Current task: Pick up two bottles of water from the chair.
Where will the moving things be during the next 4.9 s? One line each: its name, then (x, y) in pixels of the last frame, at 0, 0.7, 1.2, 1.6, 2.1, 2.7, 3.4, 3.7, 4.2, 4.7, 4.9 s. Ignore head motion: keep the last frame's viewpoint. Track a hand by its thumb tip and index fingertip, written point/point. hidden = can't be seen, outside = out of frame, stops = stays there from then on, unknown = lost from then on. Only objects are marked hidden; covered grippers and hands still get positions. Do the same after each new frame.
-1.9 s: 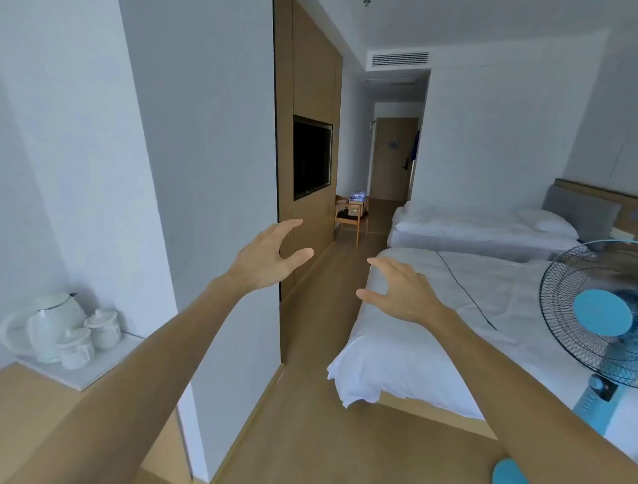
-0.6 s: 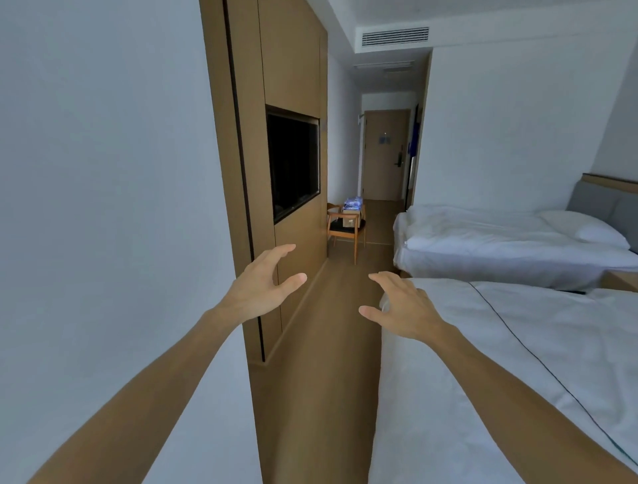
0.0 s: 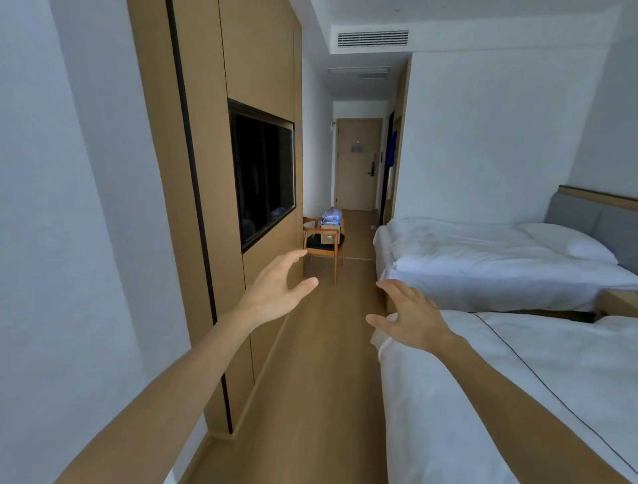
left hand: (316, 277)/(306, 247) (332, 215)/(327, 200) (329, 202)/(323, 192) (330, 191)/(327, 184) (339, 187)/(336, 182) (339, 186)/(337, 182) (345, 188)/(342, 186) (344, 187)/(341, 187) (333, 195)/(330, 195) (324, 207)/(322, 210) (323, 213)/(320, 217)
right hand: (368, 313)/(378, 281) (359, 235)/(366, 222) (349, 221)/(354, 210) (349, 208)/(354, 201) (353, 202)/(357, 195) (353, 199)/(356, 194) (354, 197)/(356, 195) (352, 196)/(352, 194) (343, 202)/(341, 200) (334, 205)/(332, 206) (331, 207)/(329, 209)

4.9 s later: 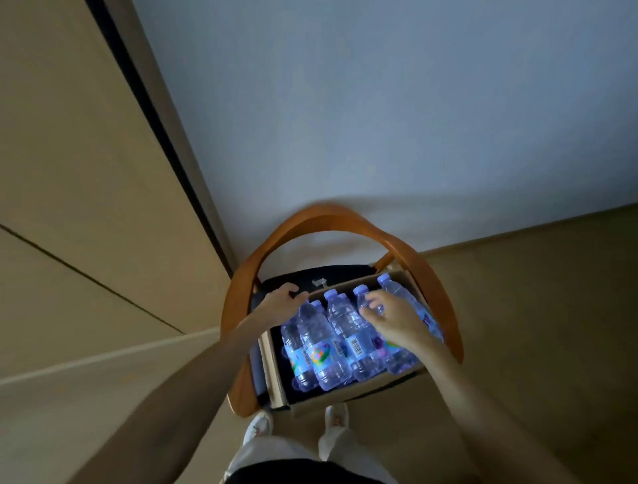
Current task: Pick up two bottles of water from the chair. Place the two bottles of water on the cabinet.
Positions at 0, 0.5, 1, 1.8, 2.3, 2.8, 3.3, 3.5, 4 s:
clear water bottle with blue label: (319, 346) (320, 349) (321, 362) (289, 358) outside hidden hidden hidden hidden
clear water bottle with blue label: (353, 335) (353, 335) (354, 341) (330, 326) (79, 342) hidden hidden hidden hidden
left hand: (306, 291)/(296, 288) (312, 296)/(296, 304) (295, 307)/(291, 313) (259, 309)/(255, 324) outside unknown
right hand: (362, 308)/(367, 297) (363, 293)/(361, 287) (317, 299)/(330, 291) (300, 280)/(310, 276) (18, 268)/(51, 261) unknown

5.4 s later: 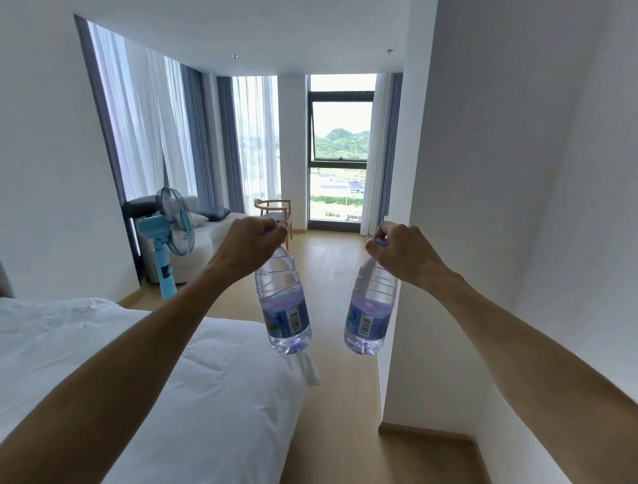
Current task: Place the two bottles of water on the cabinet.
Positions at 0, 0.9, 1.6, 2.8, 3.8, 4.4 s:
clear water bottle with blue label: (282, 299) (313, 216) (317, 196) (328, 176) (352, 171) (380, 172)
clear water bottle with blue label: (371, 303) (350, 223) (343, 204) (345, 182) (368, 179) (393, 179)
left hand: (284, 222)/(281, 241) (316, 184)/(312, 195) (317, 173)/(314, 182) (328, 161)/(327, 167) (354, 162)/(351, 166) (386, 166)/(382, 169)
right hand: (368, 240)/(374, 242) (348, 191)/(352, 192) (340, 179)/(342, 181) (346, 165)/(347, 167) (370, 167)/(371, 169) (399, 170)/(399, 172)

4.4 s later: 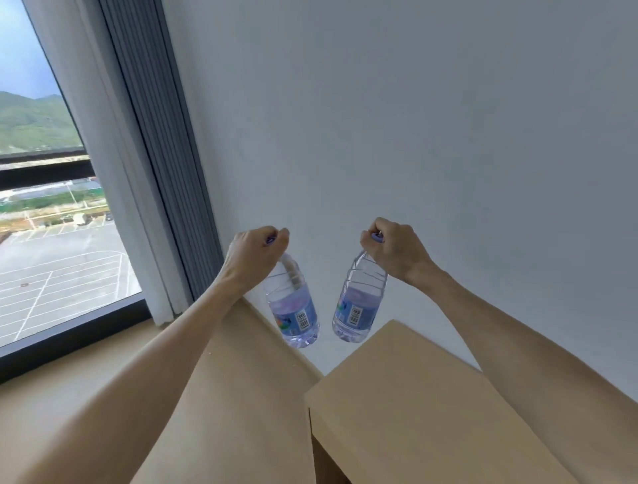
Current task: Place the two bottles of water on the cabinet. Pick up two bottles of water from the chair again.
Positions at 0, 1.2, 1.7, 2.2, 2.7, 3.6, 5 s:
clear water bottle with blue label: (291, 300) (429, 301) (434, 304) (435, 302) (433, 317) (419, 293) hidden
clear water bottle with blue label: (360, 295) (472, 326) (461, 324) (457, 323) (457, 338) (443, 313) hidden
left hand: (281, 229)/(264, 254) (441, 282)/(426, 288) (446, 292)/(435, 299) (437, 290)/(438, 296) (421, 327)/(422, 325) (435, 252)/(438, 250) unknown
right hand: (366, 235)/(376, 247) (488, 306)/(494, 314) (464, 306)/(476, 312) (458, 316)/(475, 318) (453, 353)/(462, 354) (480, 304)/(493, 302) unknown

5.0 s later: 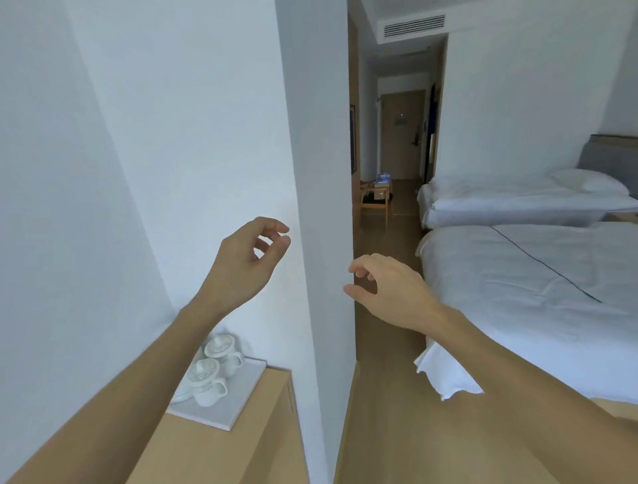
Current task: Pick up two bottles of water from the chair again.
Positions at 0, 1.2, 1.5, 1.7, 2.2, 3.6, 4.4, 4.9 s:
left hand: (285, 236)/(289, 231) (406, 167)/(406, 163) (406, 160)/(406, 157) (403, 159)/(402, 157) (398, 153)/(398, 152) (399, 144)/(399, 143) stops
right hand: (345, 284)/(349, 269) (429, 191)/(430, 189) (423, 181)/(424, 178) (416, 179)/(417, 177) (409, 170)/(410, 168) (409, 155)/(410, 154) (408, 153)/(409, 152) (404, 153)/(405, 153)

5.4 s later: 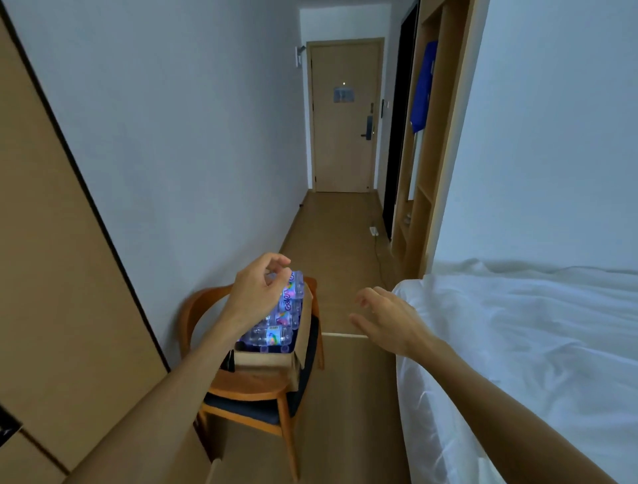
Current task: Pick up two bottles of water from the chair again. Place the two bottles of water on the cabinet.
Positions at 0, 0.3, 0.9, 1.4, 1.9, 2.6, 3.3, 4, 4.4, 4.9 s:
clear water bottle with blue label: hidden (282, 296) (282, 296) (282, 296) (282, 296) (288, 297) (290, 302) (292, 299) (299, 310) (337, 364)
clear water bottle with Ganten label: hidden (284, 282) (284, 282) (284, 282) (284, 282) (285, 283) (290, 287) (280, 290) (264, 303) (257, 361)
left hand: (287, 268)/(290, 262) (304, 239)/(305, 236) (274, 231)/(275, 230) (250, 251)/(251, 252) (251, 278)/(250, 284) (259, 288)/(259, 298) (263, 297)/(263, 311) (273, 302)/(280, 302) (287, 316)/(295, 309) (304, 366)/(312, 368)
right hand: (347, 314)/(352, 301) (345, 267)/(347, 263) (311, 246)/(310, 244) (282, 253)/(282, 252) (266, 263)/(264, 265) (256, 272)/(257, 275) (263, 283)/(268, 280) (256, 281)/(257, 281) (234, 289)/(234, 290) (206, 339)/(205, 337)

